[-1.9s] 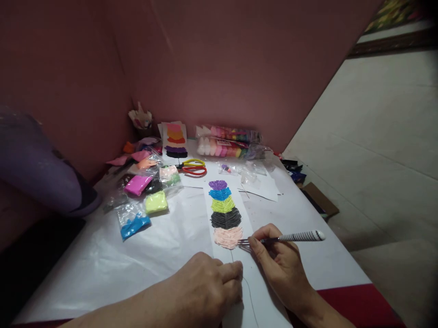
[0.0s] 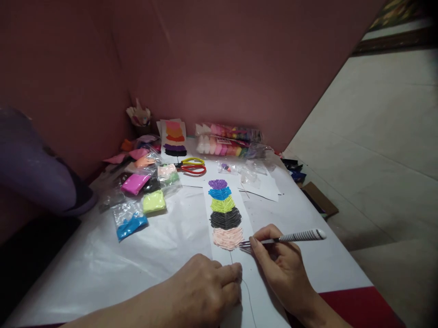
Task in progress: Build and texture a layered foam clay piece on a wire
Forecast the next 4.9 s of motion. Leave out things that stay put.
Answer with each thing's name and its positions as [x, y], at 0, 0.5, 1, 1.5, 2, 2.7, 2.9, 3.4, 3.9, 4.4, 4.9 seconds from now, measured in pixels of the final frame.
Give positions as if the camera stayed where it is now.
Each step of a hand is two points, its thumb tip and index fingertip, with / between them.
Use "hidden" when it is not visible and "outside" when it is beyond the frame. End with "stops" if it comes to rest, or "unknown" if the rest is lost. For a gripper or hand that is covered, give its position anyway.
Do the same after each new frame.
metal fork with striped white handle: [282, 239] [282, 234] [280, 237] [290, 235] [291, 252] [207, 240] [193, 231] [200, 228] [207, 228] [204, 227] [197, 227]
left hand: [227, 299]/[232, 304] [225, 299]/[231, 304] [226, 296]/[233, 303] [226, 298]/[230, 305] [232, 298]/[233, 304] [215, 248]/[219, 255] [199, 232]/[204, 233] [202, 227]/[206, 221] [210, 227]/[214, 223] [206, 227]/[210, 221] [200, 227]/[206, 218]
right hand: [254, 239]/[256, 251] [255, 233]/[259, 245] [254, 237]/[258, 251] [259, 235]/[264, 245] [254, 243]/[252, 247] [224, 247]/[220, 256] [248, 215]/[244, 219] [241, 296]/[263, 297] [233, 300]/[251, 308] [230, 302]/[250, 305] [231, 309]/[252, 304]

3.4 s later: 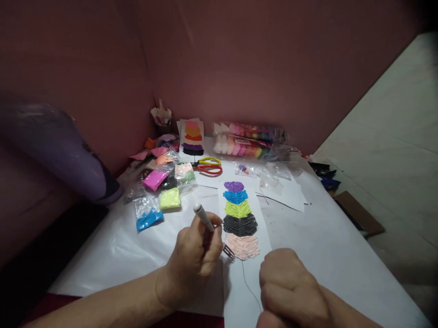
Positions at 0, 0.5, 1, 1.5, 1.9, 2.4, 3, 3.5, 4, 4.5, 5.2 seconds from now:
metal fork with striped white handle: [213, 231] [220, 232] [217, 230] [210, 230] [211, 228] [212, 230] [215, 234] [212, 235] [212, 233] [214, 238] [217, 242]
left hand: [215, 230]/[220, 224] [224, 232]/[228, 227] [218, 230]/[223, 225] [213, 230]/[219, 222] [212, 227]/[219, 221] [213, 228]/[221, 223] [218, 234]/[226, 229] [215, 233]/[224, 228] [213, 229]/[222, 224] [216, 232]/[225, 228] [219, 239]/[228, 235]
right hand: [254, 317]/[281, 322] [245, 317]/outside [241, 318]/[263, 326] [242, 327]/[266, 325] [240, 325]/[265, 323] [238, 319]/[264, 321] [237, 322]/[265, 325] [237, 322]/[265, 325] [238, 323]/[267, 326] [239, 321]/[266, 325] [239, 317]/[267, 325]

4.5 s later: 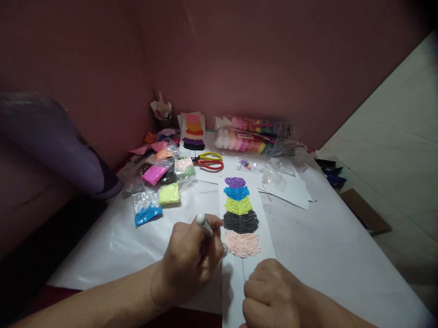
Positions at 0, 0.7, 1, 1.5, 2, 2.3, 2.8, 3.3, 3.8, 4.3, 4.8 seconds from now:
metal fork with striped white handle: [212, 235] [215, 240] [214, 241] [216, 242] [209, 232] [212, 231] [210, 229] stops
left hand: [215, 230]/[224, 226] [217, 237]/[226, 232] [219, 237]/[227, 233] [221, 239]/[229, 234] [212, 229]/[220, 223] [215, 229]/[223, 224] [213, 226]/[220, 221] [216, 225]/[222, 221] [214, 222]/[221, 217] [214, 222]/[219, 216] [216, 224]/[221, 218]

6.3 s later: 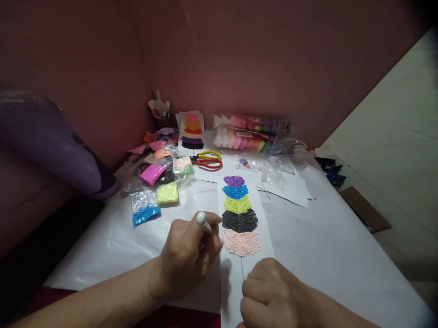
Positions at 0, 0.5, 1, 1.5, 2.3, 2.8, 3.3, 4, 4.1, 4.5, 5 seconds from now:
metal fork with striped white handle: [210, 231] [214, 237] [215, 242] [216, 242] [215, 237] [214, 236] [213, 234] [213, 231] [213, 231] [210, 232] [214, 241]
left hand: [214, 228]/[222, 223] [216, 231]/[225, 229] [215, 236]/[226, 230] [219, 237]/[229, 233] [220, 234]/[227, 232] [217, 231]/[226, 229] [217, 229]/[225, 228] [215, 227]/[224, 225] [215, 227]/[224, 224] [213, 228]/[221, 223] [219, 237]/[228, 231]
right hand: [232, 314]/[263, 323] [232, 315]/[263, 325] [234, 317]/[266, 327] [232, 318]/[264, 326] [228, 312]/[261, 323] [227, 317]/[259, 320] [222, 327]/[259, 321] outside/[258, 320] outside/[257, 320] outside/[258, 320] outside/[258, 321]

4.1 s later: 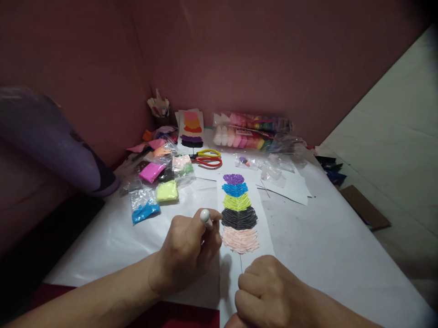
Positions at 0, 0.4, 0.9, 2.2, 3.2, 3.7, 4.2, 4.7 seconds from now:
metal fork with striped white handle: [211, 228] [209, 228] [213, 237] [214, 233] [210, 233] [207, 227] [217, 238] [207, 228]
left hand: [214, 224]/[223, 221] [212, 225]/[219, 219] [217, 233]/[226, 227] [218, 227]/[226, 226] [213, 228]/[221, 224] [211, 222]/[218, 217] [219, 235]/[230, 231] [212, 225]/[220, 220]
right hand: outside/[256, 316] outside/[257, 315] [220, 324]/[256, 317] outside/[252, 313] [221, 319]/[255, 314] outside/[256, 315] outside/[255, 317] [220, 322]/[254, 315]

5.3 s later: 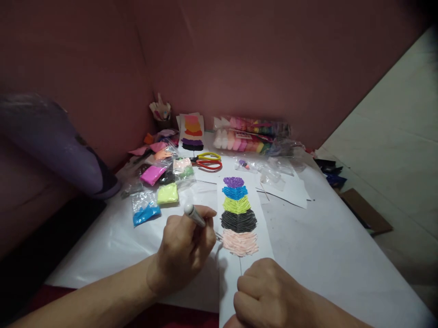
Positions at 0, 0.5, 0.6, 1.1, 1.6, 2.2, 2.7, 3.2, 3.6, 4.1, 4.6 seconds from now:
left hand: [208, 222]/[216, 216] [212, 228]/[221, 223] [212, 227]/[222, 223] [213, 224]/[220, 220] [213, 221]/[218, 216] [210, 218]/[217, 214] [209, 220]/[218, 214] [209, 219]/[218, 212] [210, 219]/[218, 213] [210, 218]/[218, 212] [209, 218]/[214, 212]
right hand: outside/[254, 320] outside/[253, 319] outside/[254, 320] outside/[252, 317] outside/[252, 317] [217, 325]/[254, 319] outside/[252, 319] outside/[254, 319] outside/[252, 318] outside/[251, 320] [218, 321]/[252, 320]

